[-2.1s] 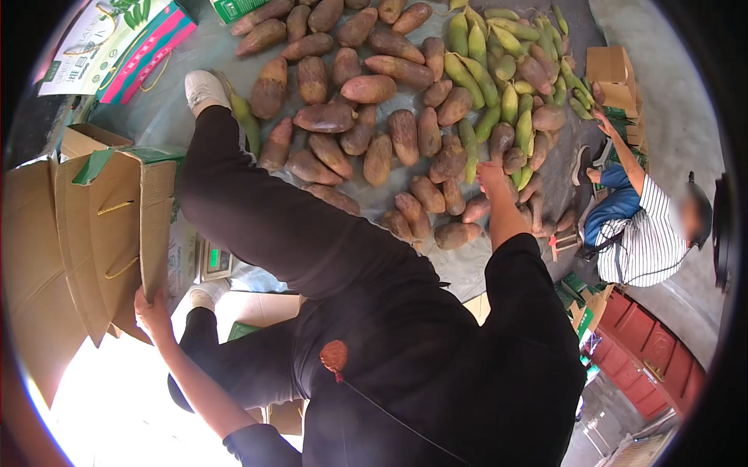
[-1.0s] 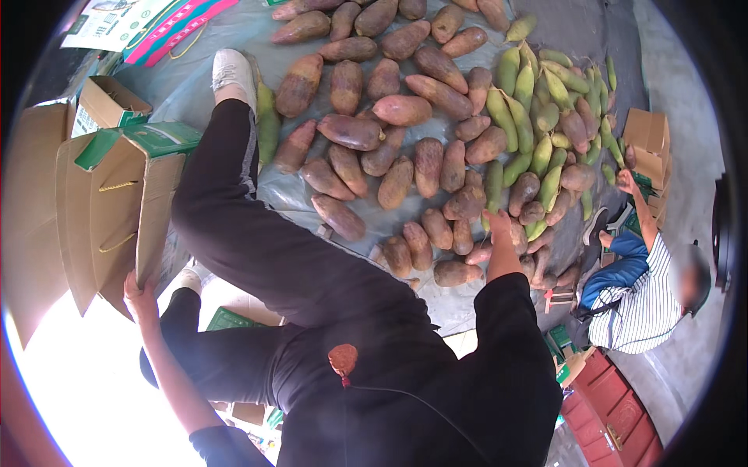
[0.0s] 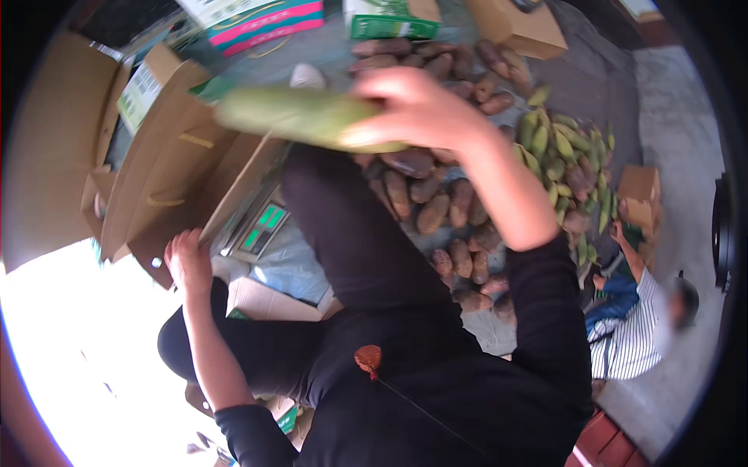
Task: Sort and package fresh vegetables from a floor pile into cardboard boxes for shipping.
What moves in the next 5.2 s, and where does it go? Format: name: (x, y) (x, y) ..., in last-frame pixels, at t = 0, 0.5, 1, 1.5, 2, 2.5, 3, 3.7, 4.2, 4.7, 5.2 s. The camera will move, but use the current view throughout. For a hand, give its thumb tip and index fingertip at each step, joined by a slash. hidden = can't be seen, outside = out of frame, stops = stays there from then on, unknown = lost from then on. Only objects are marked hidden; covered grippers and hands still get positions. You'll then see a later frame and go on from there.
green radish: (535, 172) (535, 172) (535, 172) (534, 171) (532, 169) (476, 94) (188, 148) hidden hidden hidden hidden
green radish: (520, 168) (520, 168) (520, 168) (520, 168) (520, 168) (520, 168) (520, 168) (520, 168) (515, 162) (515, 168) (505, 143)
left hand: (203, 248)/(198, 235) (203, 244)/(196, 234) (201, 246)/(195, 240) (187, 262)/(180, 249) (193, 259)/(188, 248) (207, 246)/(205, 239) (207, 241)/(198, 232) (195, 250)/(190, 242) (182, 267)/(176, 252) (180, 267)/(175, 248) (205, 251)/(205, 242)
right hand: (351, 141)/(351, 123) (198, 212)/(191, 185) (493, 126)/(494, 123) (526, 164)/(537, 151) (529, 168)/(530, 170) (523, 88)/(514, 85) (175, 128)/(177, 126) (494, 137)/(493, 135) (513, 165)/(527, 161) (514, 178)/(524, 168) (502, 142)/(516, 130)

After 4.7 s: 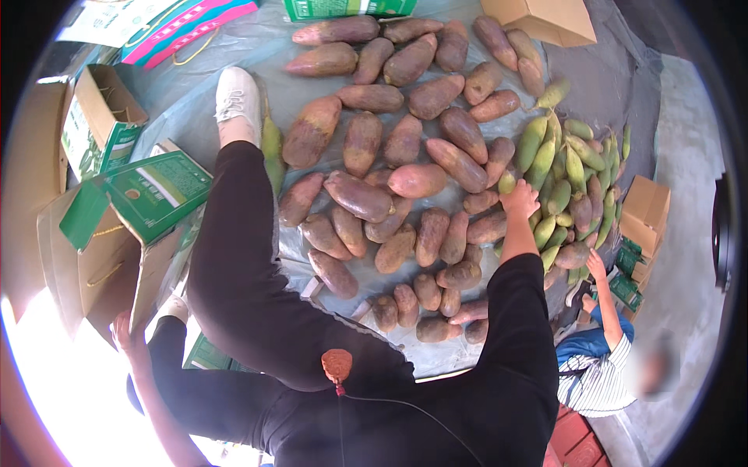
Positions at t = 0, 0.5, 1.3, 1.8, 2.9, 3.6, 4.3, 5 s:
green radish: (507, 183) (496, 164) (135, 239) (135, 239) hidden hidden hidden hidden
green radish: (560, 196) (560, 196) (560, 196) (560, 196) (538, 200) (85, 328) hidden hidden
left hand: (136, 327)/(127, 313) (149, 323)/(146, 316) (147, 315)/(142, 309) (140, 317)/(134, 311) (143, 319)/(136, 312) (144, 319)/(139, 312) (135, 321)/(127, 315) (128, 342)/(116, 332)
right hand: (504, 197)/(518, 184) (491, 169)/(513, 154) (113, 291)/(114, 245) (519, 173)/(517, 181) (532, 216)/(523, 210) (107, 274)/(115, 221) (525, 165)/(534, 165) (522, 132)/(546, 143)

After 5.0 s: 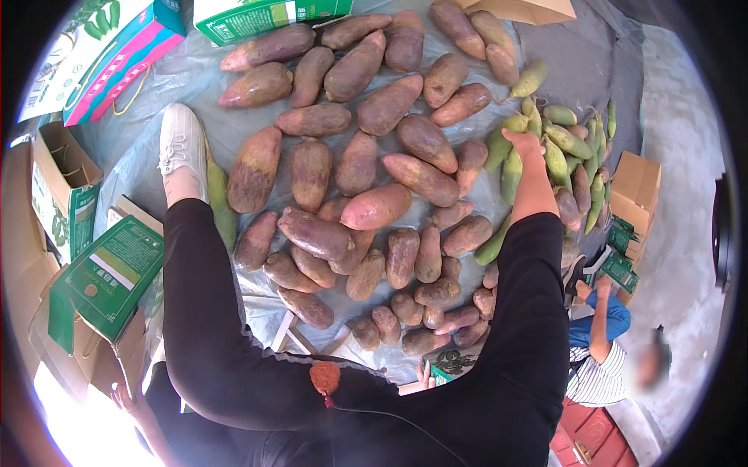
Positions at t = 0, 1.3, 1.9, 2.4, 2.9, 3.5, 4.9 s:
green radish with long root: (511, 174) (371, 288) (228, 417) (101, 430) hidden hidden hidden
green radish: hidden hidden hidden (440, 351) (440, 351) (454, 235) (82, 270)
left hand: (131, 397)/(119, 391) (138, 382)/(133, 374) (141, 378)/(135, 372) (140, 371)/(132, 365) (137, 371)/(128, 366) (135, 378)/(124, 371) (135, 392)/(123, 386)
right hand: (489, 126)/(518, 133) (374, 293)/(390, 263) (260, 380)/(249, 342) (104, 405)/(82, 372) (412, 230)/(420, 219) (458, 215)/(484, 212) (88, 412)/(72, 363)

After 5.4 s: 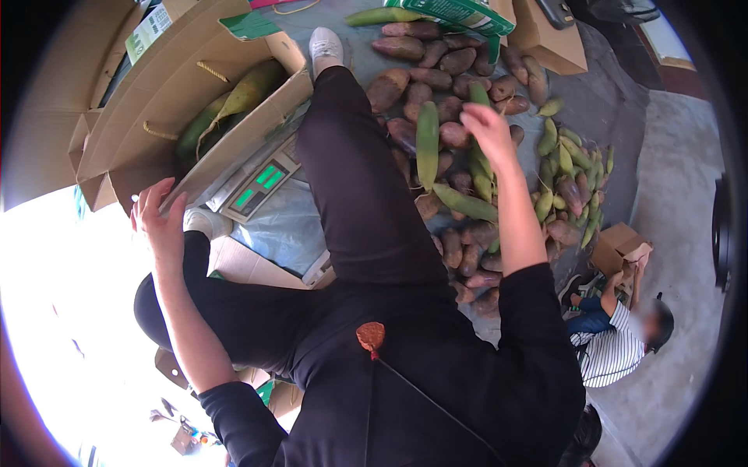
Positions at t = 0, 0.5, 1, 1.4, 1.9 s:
green radish: (428, 142) (403, 133) (398, 109) (392, 84) (212, 58)
right hand: (459, 115)/(459, 108) (401, 155)/(410, 153) (365, 141)/(370, 147) (386, 103)/(395, 95) (174, 50)/outside

